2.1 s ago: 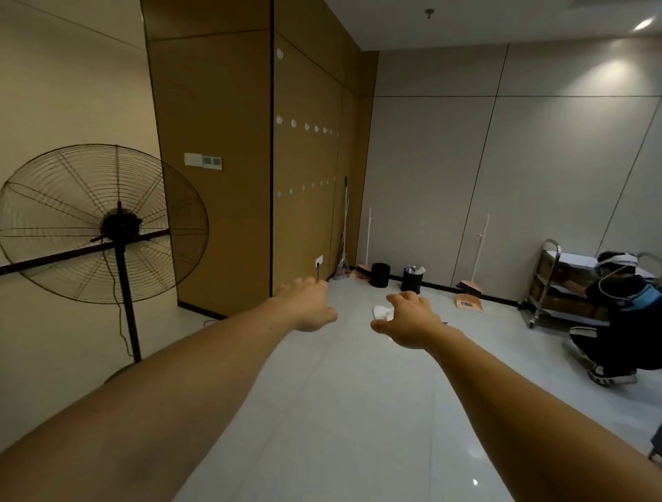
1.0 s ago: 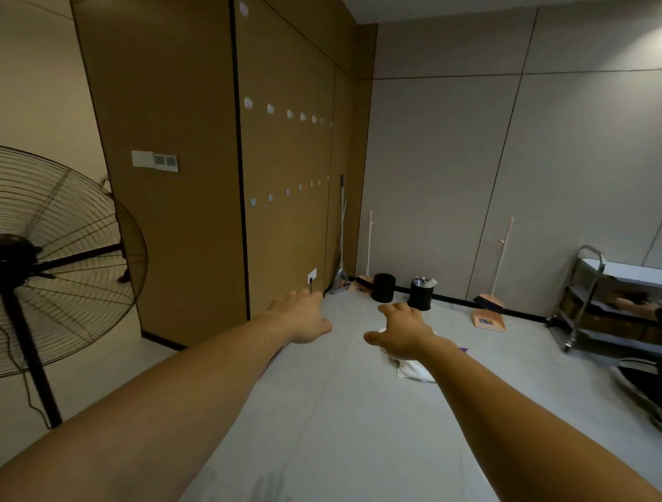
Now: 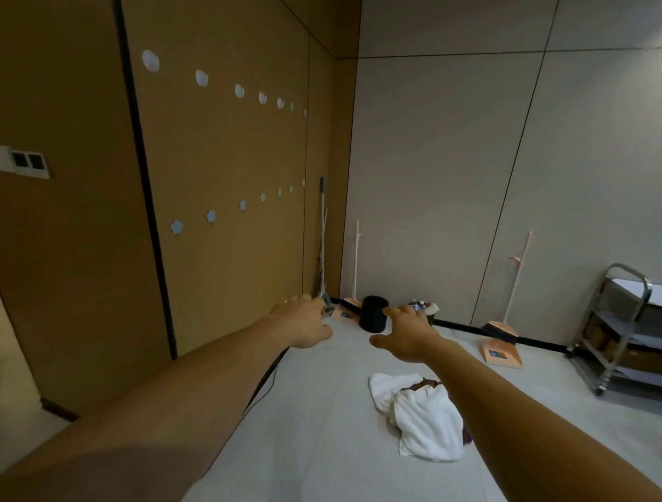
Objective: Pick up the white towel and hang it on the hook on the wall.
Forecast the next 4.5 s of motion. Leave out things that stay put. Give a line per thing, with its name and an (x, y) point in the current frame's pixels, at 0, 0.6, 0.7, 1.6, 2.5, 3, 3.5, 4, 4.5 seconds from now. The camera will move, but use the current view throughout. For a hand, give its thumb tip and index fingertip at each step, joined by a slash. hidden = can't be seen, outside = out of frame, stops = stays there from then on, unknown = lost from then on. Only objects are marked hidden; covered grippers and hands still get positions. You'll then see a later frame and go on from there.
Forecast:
white towel: (428, 422) (428, 422) (428, 422) (428, 422) (425, 428) (425, 430) (413, 361) (398, 280) (371, 271)
left hand: (330, 328)/(320, 314) (343, 269)/(340, 262) (345, 264)/(344, 257) (395, 281)/(392, 277) (412, 367)/(410, 368) (417, 372)/(415, 371) (411, 308)/(407, 306) (390, 237)/(390, 240) (373, 234)/(366, 247)
right hand: (368, 337)/(382, 310) (362, 280)/(372, 270) (361, 275)/(372, 265) (405, 285)/(413, 282) (431, 378)/(433, 377) (431, 376)/(432, 378) (420, 313)/(429, 318) (406, 249)/(406, 257) (387, 218)/(377, 222)

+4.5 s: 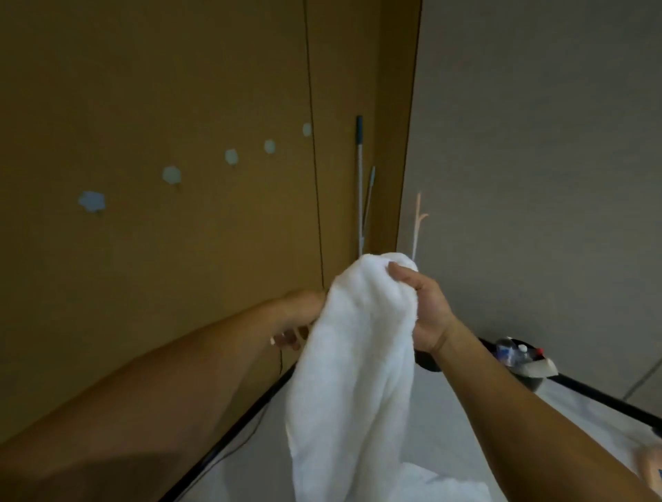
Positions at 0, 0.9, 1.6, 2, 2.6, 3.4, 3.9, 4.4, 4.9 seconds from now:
white towel: (354, 373) (98, 361) (76, 365) (78, 341) (6, 398) outside outside outside outside
left hand: (345, 301)/(326, 331) (60, 326)/(110, 342) outside unknown
right hand: (380, 270)/(355, 273) (102, 208)/(59, 216) (199, 255)/(215, 261) (189, 227)/(201, 223) (140, 260)/(155, 245) outside outside outside outside

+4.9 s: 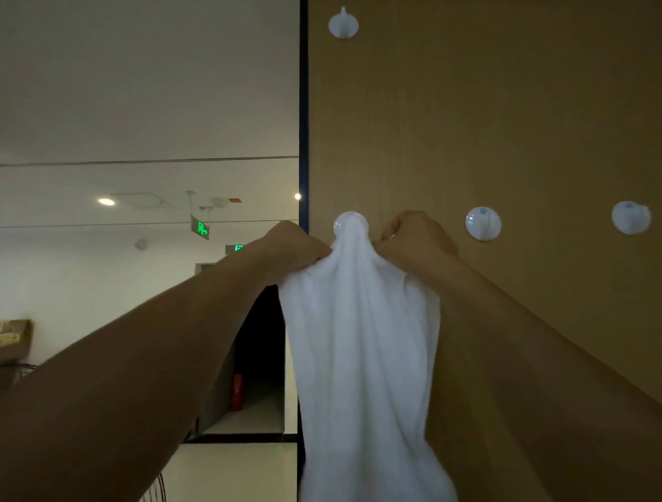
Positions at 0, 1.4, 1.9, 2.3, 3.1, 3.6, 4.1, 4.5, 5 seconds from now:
white towel: (364, 367) (355, 403) (360, 370) (366, 379) stops
left hand: (329, 252)/(310, 259) (350, 299)/(348, 290) (370, 406)/(336, 364) outside unknown
right hand: (378, 242)/(385, 242) (350, 304)/(350, 287) (379, 378)/(393, 375) outside unknown

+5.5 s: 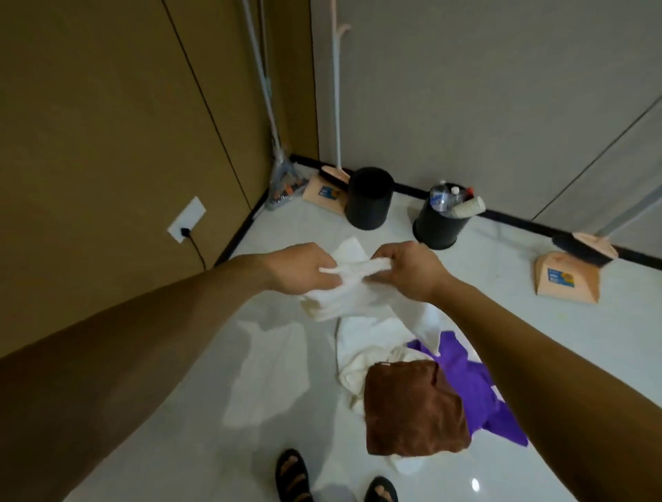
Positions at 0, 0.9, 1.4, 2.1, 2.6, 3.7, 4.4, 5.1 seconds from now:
white towel: (362, 290) outside hidden hidden hidden hidden hidden hidden
right hand: (364, 278)/(370, 272) (10, 365)/(15, 393) unknown

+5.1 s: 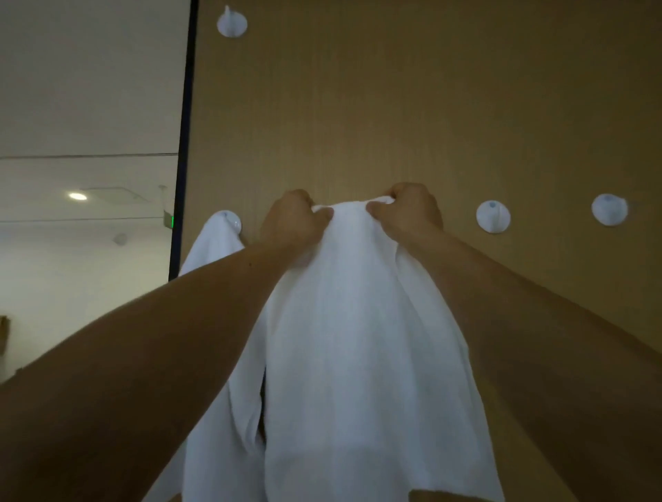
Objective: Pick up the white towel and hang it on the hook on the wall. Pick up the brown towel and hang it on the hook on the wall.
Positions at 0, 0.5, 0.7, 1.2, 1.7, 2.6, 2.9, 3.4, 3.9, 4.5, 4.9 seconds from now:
white towel: (367, 357) (360, 386) (362, 392) (352, 392) (333, 385) (366, 438) stops
left hand: (328, 201)/(314, 210) (331, 258)/(309, 251) (347, 247)/(347, 232) (353, 264)/(355, 252) (363, 338)/(338, 323) unknown
right hand: (371, 197)/(377, 198) (377, 238)/(378, 226) (360, 248)/(364, 254) (364, 271)/(367, 275) (374, 345)/(388, 341) unknown

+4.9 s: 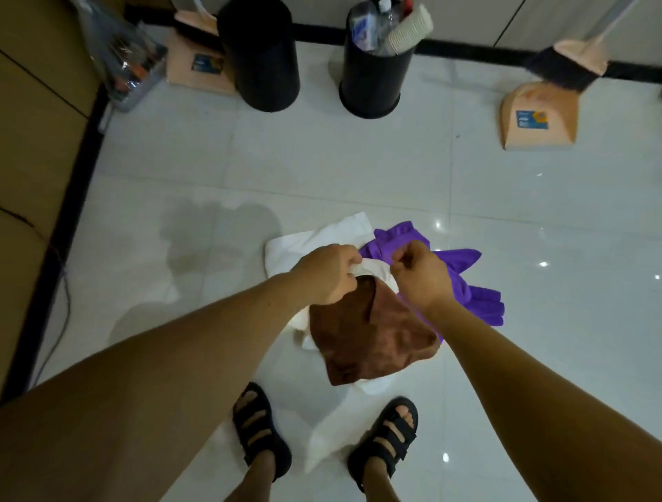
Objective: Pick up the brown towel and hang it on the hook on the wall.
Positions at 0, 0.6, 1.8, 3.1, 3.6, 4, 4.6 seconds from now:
brown towel: (370, 331) (353, 329) hidden hidden hidden hidden hidden
left hand: (354, 276)/(358, 255) (309, 318)/(310, 306) unknown
right hand: (397, 262)/(392, 260) (348, 290)/(347, 279) unknown

